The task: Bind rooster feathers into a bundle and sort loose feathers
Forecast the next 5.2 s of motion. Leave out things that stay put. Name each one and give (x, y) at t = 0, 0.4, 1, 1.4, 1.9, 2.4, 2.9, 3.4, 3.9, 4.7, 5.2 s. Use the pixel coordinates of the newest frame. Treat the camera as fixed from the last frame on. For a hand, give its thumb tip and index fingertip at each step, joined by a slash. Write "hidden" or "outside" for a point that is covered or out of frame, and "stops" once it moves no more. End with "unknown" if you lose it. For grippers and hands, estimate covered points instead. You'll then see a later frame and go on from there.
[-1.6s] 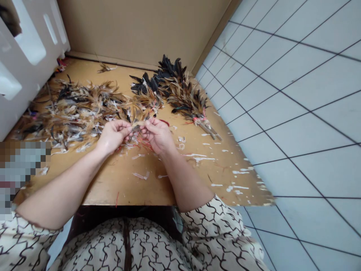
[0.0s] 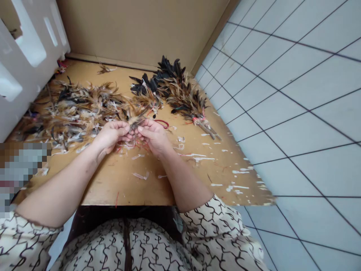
small bunch of brown rooster feathers: (136, 121) (122, 107) (104, 96) (103, 94) (121, 109) (121, 106) (127, 110) (100, 91) (132, 115) (138, 123) (140, 121)
left hand: (135, 129)/(131, 131) (121, 119)/(118, 120) (109, 107)/(104, 111) (110, 107)/(104, 111) (120, 117)/(114, 119) (115, 113)/(112, 116) (126, 116)/(121, 119) (105, 103)/(101, 106) (131, 119)/(127, 123) (133, 126)/(129, 130) (138, 128)/(132, 131)
right hand: (135, 128)/(139, 126) (137, 127)/(141, 125) (136, 133)/(137, 136) (137, 142)/(140, 142) (137, 136)/(139, 139) (141, 127)/(144, 131) (133, 132)/(138, 136) (139, 136)/(137, 136) (132, 131)/(131, 133) (135, 131)/(134, 135) (136, 130)/(135, 134)

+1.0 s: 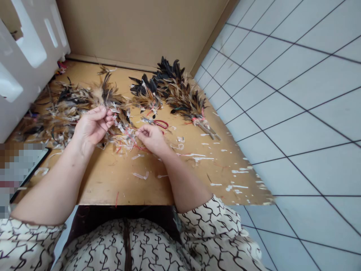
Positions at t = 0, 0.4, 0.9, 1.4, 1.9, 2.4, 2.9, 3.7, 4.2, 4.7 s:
small bunch of brown rooster feathers: (104, 96) (103, 94) (121, 110) (121, 106) (126, 111) (100, 91) (132, 115) (137, 123) stops
left hand: (109, 108)/(104, 111) (110, 108)/(104, 111) (120, 117)/(114, 119) (115, 114)/(112, 116) (126, 117)/(121, 119) (105, 103)/(101, 106) (131, 119)/(127, 123) (133, 126)/(129, 130) (138, 128)/(132, 131) (128, 129)/(127, 133)
right hand: (136, 133)/(137, 136) (136, 142)/(139, 142) (137, 136)/(139, 139) (140, 127)/(143, 131) (133, 132)/(137, 136) (139, 136)/(137, 136) (132, 131)/(130, 133) (135, 131)/(134, 136) (136, 130)/(134, 134) (134, 132)/(134, 135)

